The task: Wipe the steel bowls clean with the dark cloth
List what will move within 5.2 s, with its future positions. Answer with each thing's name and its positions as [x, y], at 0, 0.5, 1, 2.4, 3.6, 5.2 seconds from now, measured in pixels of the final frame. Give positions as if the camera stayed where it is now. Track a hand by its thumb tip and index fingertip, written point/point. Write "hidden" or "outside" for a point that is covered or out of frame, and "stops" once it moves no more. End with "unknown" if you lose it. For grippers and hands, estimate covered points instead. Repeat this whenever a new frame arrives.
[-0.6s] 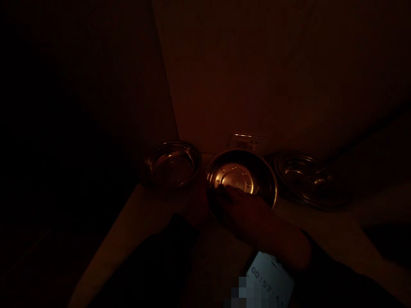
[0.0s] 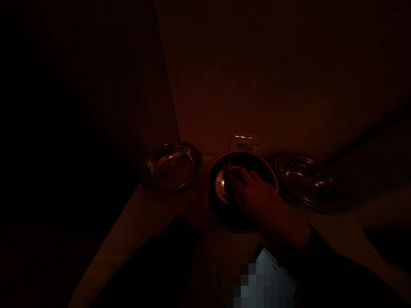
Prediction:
dark cloth: [231, 181] [238, 181] [231, 187] [237, 182] [221, 198] [228, 206]
right hand: [233, 190]/[226, 176] [241, 187]/[232, 175] [238, 196]/[227, 185] [243, 188]/[233, 177] [227, 203]/[215, 194] [237, 216]/[223, 215]

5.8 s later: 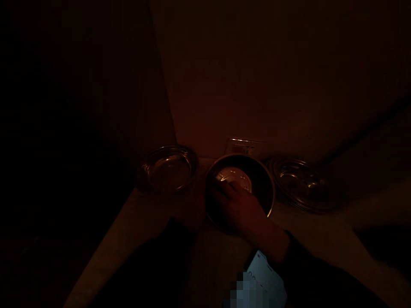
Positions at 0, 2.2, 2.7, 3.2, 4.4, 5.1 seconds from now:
deep steel bowl: [240, 192] hidden [229, 180] [226, 182] [235, 189] [231, 188]
dark cloth: [217, 195] [215, 201] [216, 205] [214, 200] [224, 206] [219, 201]
right hand: [221, 201]/[208, 187] [221, 224]/[207, 204] [221, 213]/[210, 197] [220, 224]/[207, 211] [232, 215]/[221, 214] [228, 208]/[217, 202]

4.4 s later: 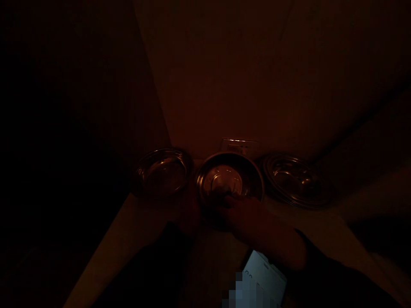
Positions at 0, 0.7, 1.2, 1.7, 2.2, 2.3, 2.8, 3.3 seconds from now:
dark cloth: [220, 207] [215, 202] [218, 203] [219, 204] [224, 206] [224, 206] [215, 203] [211, 202]
right hand: [228, 216]/[217, 215] [224, 209]/[213, 204] [227, 207]/[218, 201] [226, 208]/[218, 203] [231, 210]/[224, 208] [232, 208]/[226, 208] [224, 210]/[214, 204] [218, 211]/[209, 206]

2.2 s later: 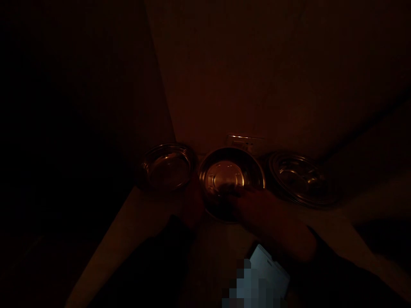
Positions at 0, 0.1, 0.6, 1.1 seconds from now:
dark cloth: [227, 202] [227, 202] [219, 198] [215, 197]
right hand: [235, 206]/[227, 204] [236, 204]/[230, 204] [228, 206]/[218, 200] [222, 207]/[213, 202]

